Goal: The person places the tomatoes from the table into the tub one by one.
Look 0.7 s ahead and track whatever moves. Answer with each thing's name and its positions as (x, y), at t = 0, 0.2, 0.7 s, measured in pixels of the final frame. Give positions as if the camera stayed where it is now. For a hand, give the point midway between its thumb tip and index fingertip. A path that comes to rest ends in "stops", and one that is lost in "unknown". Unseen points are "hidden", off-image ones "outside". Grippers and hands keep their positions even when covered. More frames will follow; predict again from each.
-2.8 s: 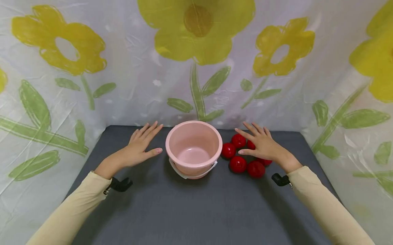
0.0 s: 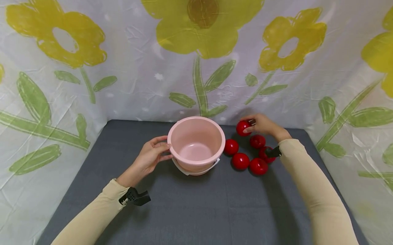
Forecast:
red tomato: (244, 128) (241, 121) (226, 114)
right hand: (238, 126) (236, 119) (222, 111)

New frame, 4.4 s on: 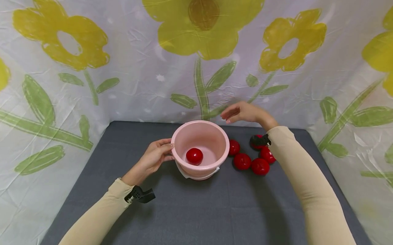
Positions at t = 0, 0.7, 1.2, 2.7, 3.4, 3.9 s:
red tomato: (233, 148) (233, 148) (234, 148) (228, 113) (208, 121) (197, 128)
right hand: (220, 119) (227, 137) (225, 142) (222, 108) (202, 115) (190, 122)

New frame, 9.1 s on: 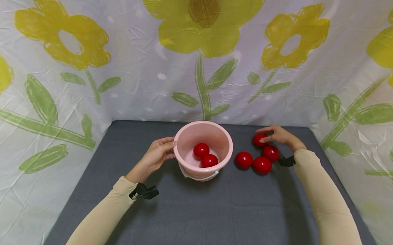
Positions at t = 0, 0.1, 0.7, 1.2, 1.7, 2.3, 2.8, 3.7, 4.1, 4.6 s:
red tomato: (260, 140) (260, 140) (260, 139) (260, 132) (257, 125) (244, 119) (229, 120) (207, 131) (201, 135) (196, 138)
right hand: (254, 136) (254, 137) (254, 137) (255, 128) (252, 121) (240, 116) (225, 117) (202, 127) (195, 131) (189, 134)

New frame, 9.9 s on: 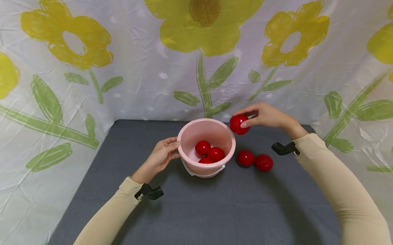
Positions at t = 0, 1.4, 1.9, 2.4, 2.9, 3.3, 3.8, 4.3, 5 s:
red tomato: (239, 124) (198, 133) (196, 138) (194, 153) stops
right hand: (233, 120) (190, 129) (187, 135) (189, 132) (204, 119) (225, 115) (241, 127) (241, 147) (239, 155)

